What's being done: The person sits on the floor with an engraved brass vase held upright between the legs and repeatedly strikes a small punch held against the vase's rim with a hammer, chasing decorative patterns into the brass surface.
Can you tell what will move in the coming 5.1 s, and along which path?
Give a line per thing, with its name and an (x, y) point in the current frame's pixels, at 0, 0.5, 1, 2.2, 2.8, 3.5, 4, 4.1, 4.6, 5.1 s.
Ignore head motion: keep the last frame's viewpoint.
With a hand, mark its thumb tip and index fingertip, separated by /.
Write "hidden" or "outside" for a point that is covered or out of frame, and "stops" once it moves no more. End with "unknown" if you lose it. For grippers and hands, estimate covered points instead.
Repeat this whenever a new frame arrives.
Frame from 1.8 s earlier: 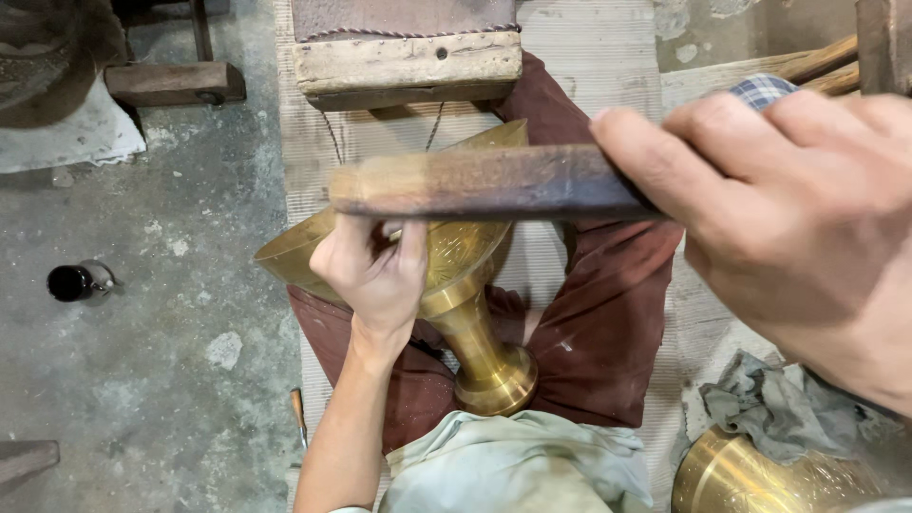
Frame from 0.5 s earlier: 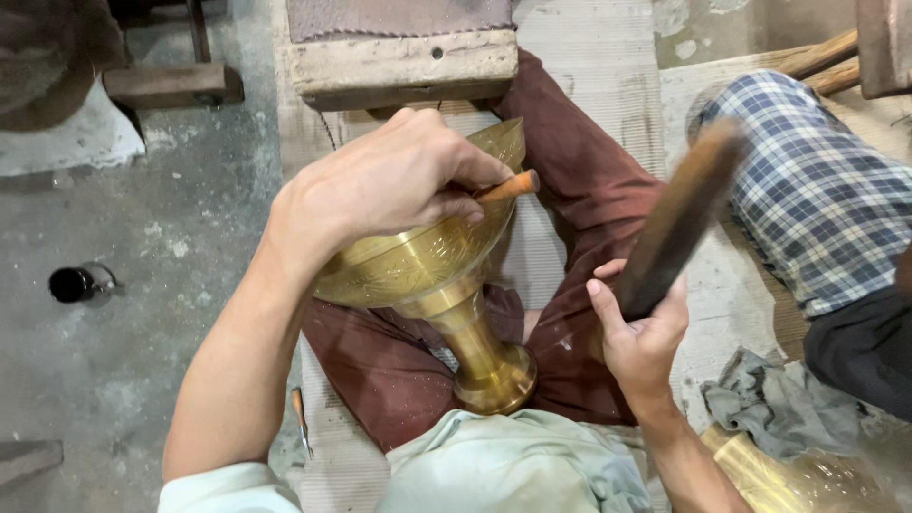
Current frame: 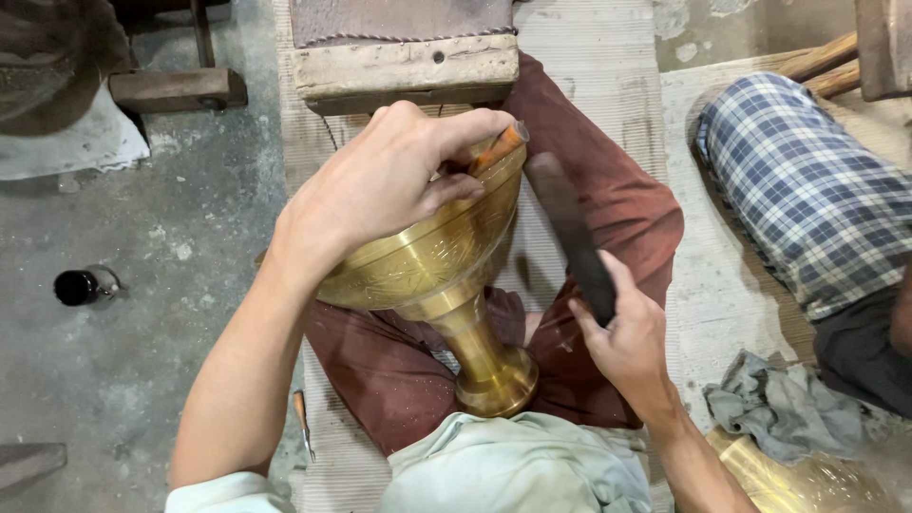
dark wooden mallet stick: (581, 256) (667, 214) (606, 235) (615, 259) (600, 263) (646, 272) (682, 203) (617, 224) (636, 194) (646, 133)
small orange-handled punch: (492, 154) (505, 172) (445, 171) (497, 204) (493, 203) (492, 209) (468, 162) (476, 174) (468, 170) (441, 173)
left hand: (483, 184)/(512, 120) (484, 196)/(527, 149) (450, 204)/(453, 147) (474, 220)/(514, 185) (468, 228)/(504, 182) (465, 227)/(499, 188) (461, 196)/(476, 144) (465, 200)/(490, 154) (465, 197)/(476, 150) (449, 199)/(439, 149)
right hand: (574, 301)/(599, 251) (600, 261)/(639, 231) (595, 277)/(621, 224) (600, 284)/(631, 252) (596, 299)/(622, 267) (603, 295)/(630, 268) (608, 261)/(652, 215) (626, 257)/(642, 204) (657, 227)/(667, 170) (666, 178)/(678, 109)

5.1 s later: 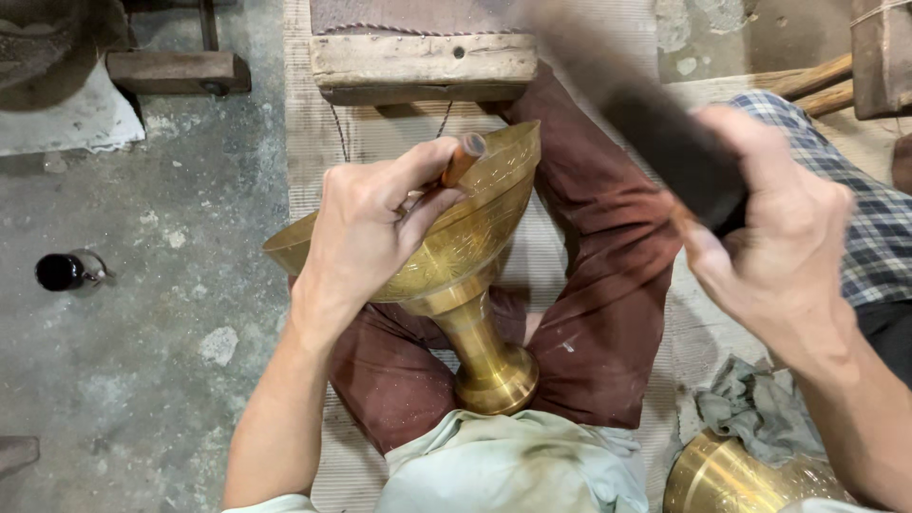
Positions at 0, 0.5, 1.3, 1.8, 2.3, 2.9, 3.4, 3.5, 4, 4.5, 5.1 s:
dark wooden mallet stick: (663, 135) (617, 187) (637, 204) (691, 159) (616, 145) (608, 154) (591, 158) (614, 127) (729, 177) (615, 281) (619, 222)
small orange-handled punch: (456, 167) (434, 171) (488, 175) (473, 168) (426, 176) (389, 199) (419, 195) (421, 178) (485, 181) (503, 218) (497, 177)
left hand: (462, 193)/(457, 142) (440, 188)/(442, 141) (471, 201)/(501, 149) (459, 195)/(474, 145) (434, 191)/(421, 147) (421, 195)/(381, 175) (430, 190)/(419, 164) (438, 188)/(422, 145) (473, 208)/(484, 165) (468, 239)/(513, 204) (483, 202)/(509, 158)
right hand: (679, 181)/(697, 113) (678, 209)/(661, 161) (660, 233)/(678, 187) (675, 210)/(715, 151) (690, 175)/(659, 114) (699, 177)/(644, 101) (689, 166)/(651, 94) (696, 175)/(667, 107) (650, 244)/(688, 216) (593, 291)/(616, 267) (627, 252)/(647, 218)

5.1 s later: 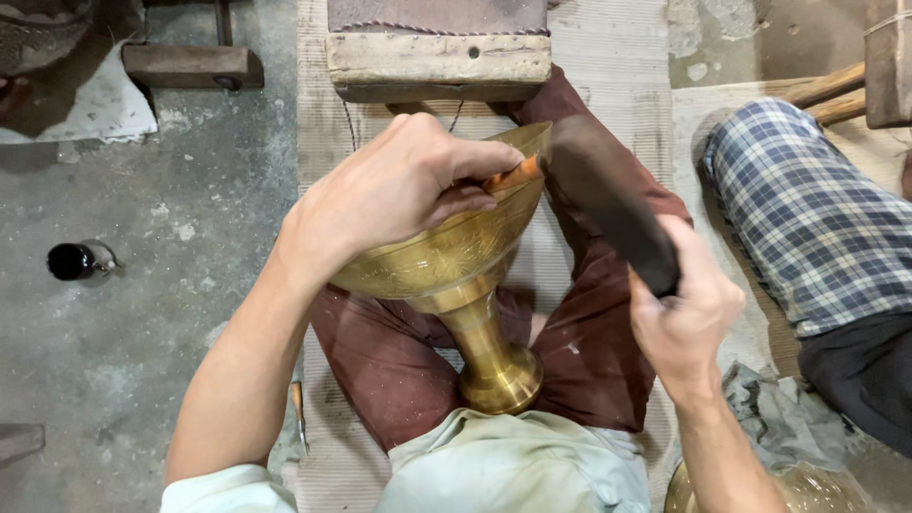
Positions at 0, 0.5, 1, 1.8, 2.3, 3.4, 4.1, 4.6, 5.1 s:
dark wooden mallet stick: (627, 225) (623, 233) (710, 163) (628, 277) (636, 278) (587, 235) (631, 180) (611, 148) (616, 202)
small orange-handled punch: (509, 177) (491, 171) (449, 177) (503, 216) (504, 218) (473, 170) (458, 177) (434, 179) (461, 171)
left hand: (494, 201)/(521, 158) (482, 201)/(504, 153) (449, 201)/(450, 145) (470, 229)/(527, 200) (464, 234)/(512, 203) (468, 201)/(481, 152) (459, 201)/(463, 156) (446, 199)/(432, 156) (456, 203)/(470, 148)
right hand: (634, 255)/(656, 222) (627, 276)/(649, 231) (649, 236)/(690, 196) (613, 290)/(651, 264) (612, 293)/(645, 258) (632, 282)/(622, 226) (687, 197)/(677, 150) (690, 173)/(666, 111) (670, 242)/(638, 182)

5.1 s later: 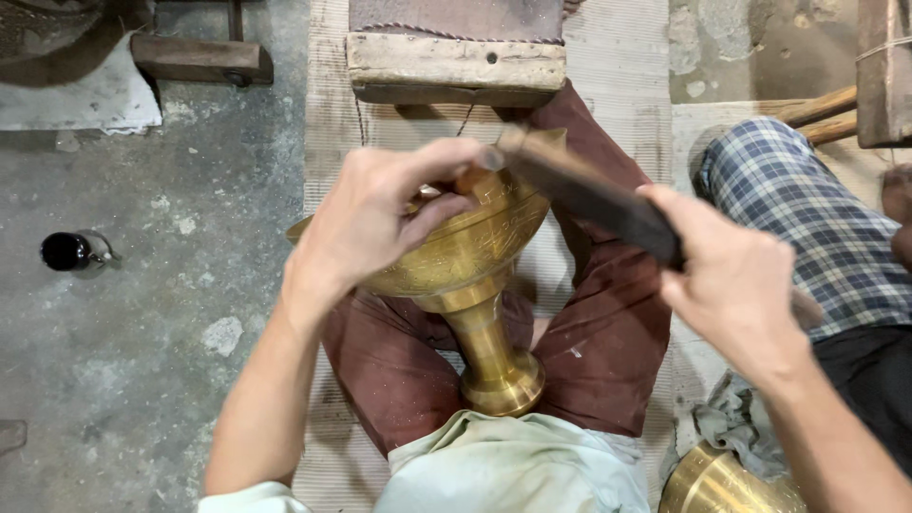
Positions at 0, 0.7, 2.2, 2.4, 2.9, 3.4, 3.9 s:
dark wooden mallet stick: (620, 211) (627, 225) (590, 149) (596, 150) (582, 156) (631, 182) (611, 252)
small orange-handled punch: (476, 174) (494, 194) (386, 207) (385, 209) (419, 199) (454, 188) (498, 209)
left hand: (468, 205)/(487, 151) (475, 215)/(505, 173) (421, 197)/(380, 181) (422, 203)/(384, 190) (426, 188)/(422, 192) (459, 204)/(459, 154) (484, 229)/(512, 191)
right hand: (672, 251)/(643, 192) (668, 240)/(665, 203) (695, 150)/(640, 100) (668, 134)/(629, 85) (652, 128)/(618, 80) (720, 201)/(704, 168) (638, 274)/(650, 252)

